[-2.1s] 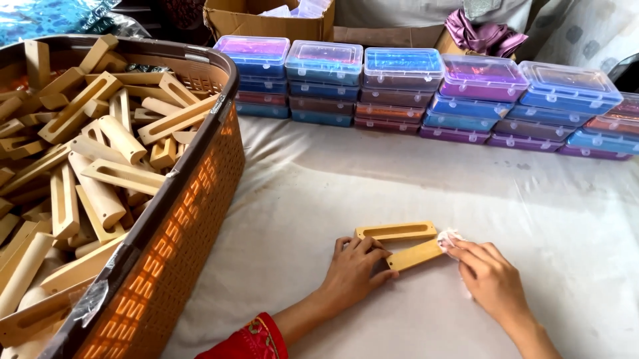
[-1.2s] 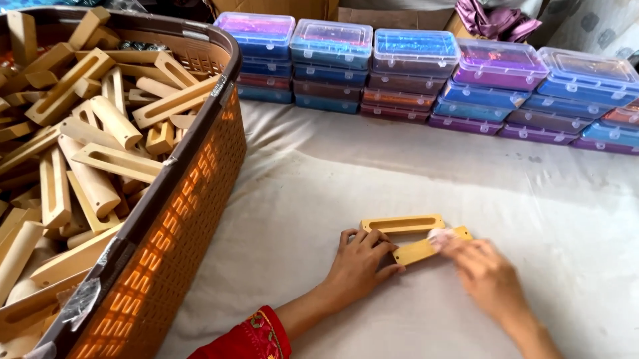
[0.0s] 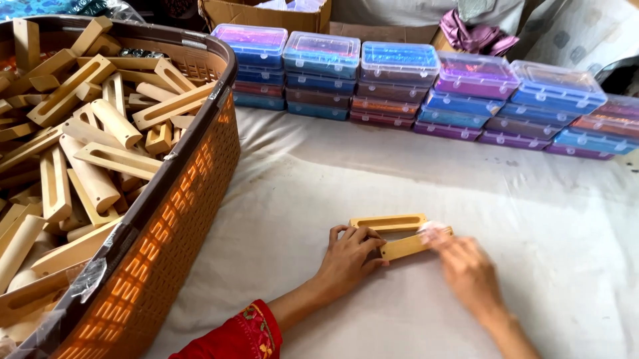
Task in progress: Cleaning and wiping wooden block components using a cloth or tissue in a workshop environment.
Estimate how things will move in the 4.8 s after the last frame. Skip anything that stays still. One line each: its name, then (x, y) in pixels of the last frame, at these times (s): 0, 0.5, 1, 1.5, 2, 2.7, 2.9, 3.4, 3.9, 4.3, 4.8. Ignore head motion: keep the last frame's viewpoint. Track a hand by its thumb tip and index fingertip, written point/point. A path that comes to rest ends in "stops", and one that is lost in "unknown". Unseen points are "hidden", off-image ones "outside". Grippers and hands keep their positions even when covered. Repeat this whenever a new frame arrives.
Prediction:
small white cloth: (432, 231) (419, 242) (443, 239) (460, 233) (433, 245) (419, 245) (424, 242) (423, 243) (429, 243) (411, 251) (409, 248)
left hand: (387, 265)/(381, 244) (376, 257)/(383, 240) (386, 260)/(388, 235) (387, 258)/(390, 243) (389, 266)/(390, 249) (391, 269)/(390, 246) (390, 270)/(388, 246) (390, 270)/(390, 229) (392, 270)/(387, 247) (393, 272)/(385, 250) (393, 271)/(382, 251)
right hand: (444, 254)/(425, 237) (435, 260)/(419, 247) (456, 254)/(441, 244) (473, 245)/(463, 236) (445, 256)/(434, 252) (433, 262)/(419, 252) (439, 256)/(423, 249) (442, 260)/(424, 246) (445, 259)/(428, 251) (431, 265)/(415, 255) (422, 264)/(403, 253)

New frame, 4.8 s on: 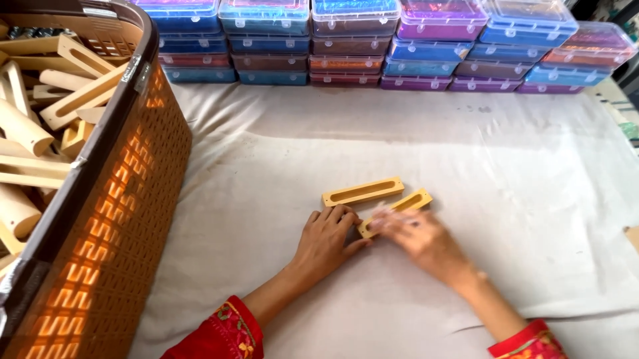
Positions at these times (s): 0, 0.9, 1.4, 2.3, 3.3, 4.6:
slotted wooden block: (397, 210) (403, 216) (397, 213) (396, 213) (389, 214) (277, 149)
small white cloth: (382, 217) (376, 219) (372, 225) (373, 222) (418, 196) (410, 203)
left hand: (368, 244)/(355, 224) (364, 238)/(358, 217) (363, 241)/(354, 221) (365, 242)/(353, 222) (366, 238)/(353, 221) (335, 212)/(324, 182)
right hand: (397, 232)/(376, 223) (392, 237)/(371, 227) (382, 240)/(371, 231) (395, 240)/(372, 227) (428, 201)/(418, 188) (419, 213)/(414, 199)

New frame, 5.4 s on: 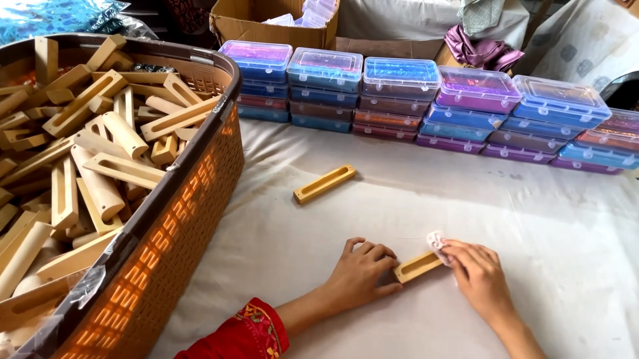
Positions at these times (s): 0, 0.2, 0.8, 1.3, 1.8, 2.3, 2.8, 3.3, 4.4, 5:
small white cloth: (437, 244) (409, 258) (408, 268) (408, 269) (410, 269) (411, 269) (409, 271) (415, 261) stops
left hand: (399, 290)/(394, 267) (393, 285)/(392, 261) (395, 286)/(393, 262) (394, 289)/(392, 265) (398, 288)/(393, 266) (332, 182)/(260, 149) (398, 293)/(402, 260) (404, 288)/(411, 253) (406, 289)/(409, 255) (405, 288)/(406, 254)
right hand: (447, 264)/(442, 252) (430, 279)/(421, 266) (422, 283)/(415, 265) (421, 284)/(414, 268) (419, 283)/(416, 267) (422, 282)/(415, 266) (421, 285)/(416, 268) (430, 278)/(426, 265) (435, 286)/(425, 269) (432, 284)/(422, 264)

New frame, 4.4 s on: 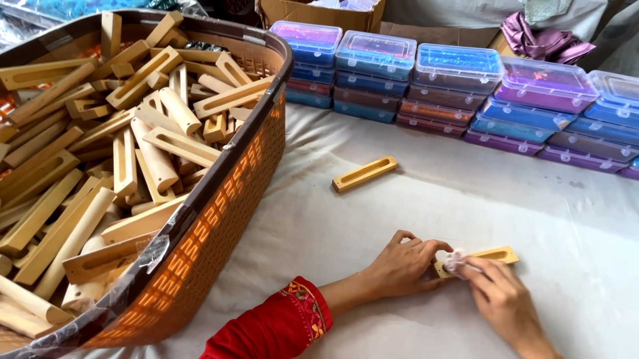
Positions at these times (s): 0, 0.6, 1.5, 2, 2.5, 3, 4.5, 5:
small white cloth: (455, 262) (456, 257) (455, 259) (481, 257) (482, 255) (488, 258) (441, 256) (453, 258)
right hand: (472, 282)/(463, 264) (470, 279)/(460, 258) (474, 281)/(465, 265) (489, 275)/(482, 258) (497, 274)/(488, 258) (493, 280)/(483, 261) (462, 285)/(450, 266) (466, 279)/(456, 264)

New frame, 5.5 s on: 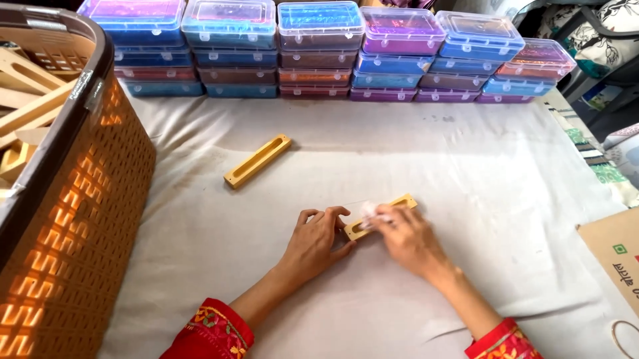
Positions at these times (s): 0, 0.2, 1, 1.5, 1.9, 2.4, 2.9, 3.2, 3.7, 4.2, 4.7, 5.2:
small white cloth: (371, 214) (399, 203) (376, 213) (383, 212) (363, 220) (368, 217) (371, 218) (378, 212) (387, 202) (377, 214) (359, 219) (360, 221)
left hand: (353, 243)/(345, 214) (353, 244)/(346, 214) (354, 245)/(346, 214) (354, 246)/(346, 215) (353, 245)/(346, 215) (353, 244)/(348, 214) (354, 244)/(348, 215) (354, 241)/(346, 216) (347, 232)/(342, 216) (355, 243)/(348, 227) (352, 243)/(342, 227) (354, 244)/(340, 228)
right hand: (387, 228)/(373, 219) (409, 221)/(394, 209) (403, 230)/(382, 220) (398, 226)/(386, 216) (377, 240)/(360, 229) (391, 236)/(364, 221) (388, 238)/(366, 221) (396, 228)/(372, 216) (398, 222)/(387, 204) (391, 226)/(371, 214) (387, 237)/(361, 222) (383, 236)/(360, 228)

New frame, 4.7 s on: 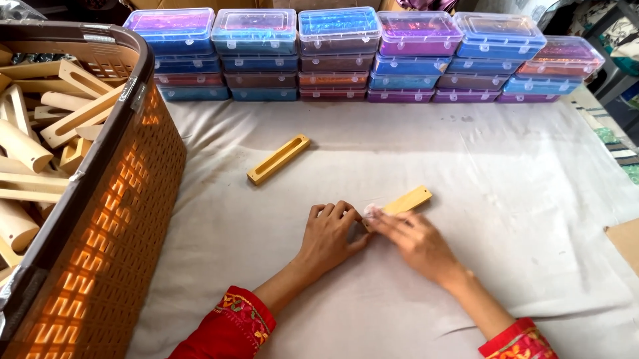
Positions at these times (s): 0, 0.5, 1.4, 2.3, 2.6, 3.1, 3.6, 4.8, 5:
small white cloth: (372, 213) (374, 217) (410, 194) (370, 215) (405, 196) (394, 203) (393, 208) (373, 216) (391, 213)
left hand: (366, 237)/(356, 222) (368, 238)/(354, 223) (359, 223)/(357, 221) (367, 233)/(357, 224) (365, 227)/(360, 217) (362, 233)/(361, 212) stops
right hand: (400, 232)/(375, 216) (397, 231)/(374, 223) (423, 213)/(410, 195) (397, 234)/(374, 218) (424, 223)/(400, 202) (411, 228)/(392, 207) (409, 228)/(390, 215) (384, 238)/(372, 219) (406, 226)/(395, 211)

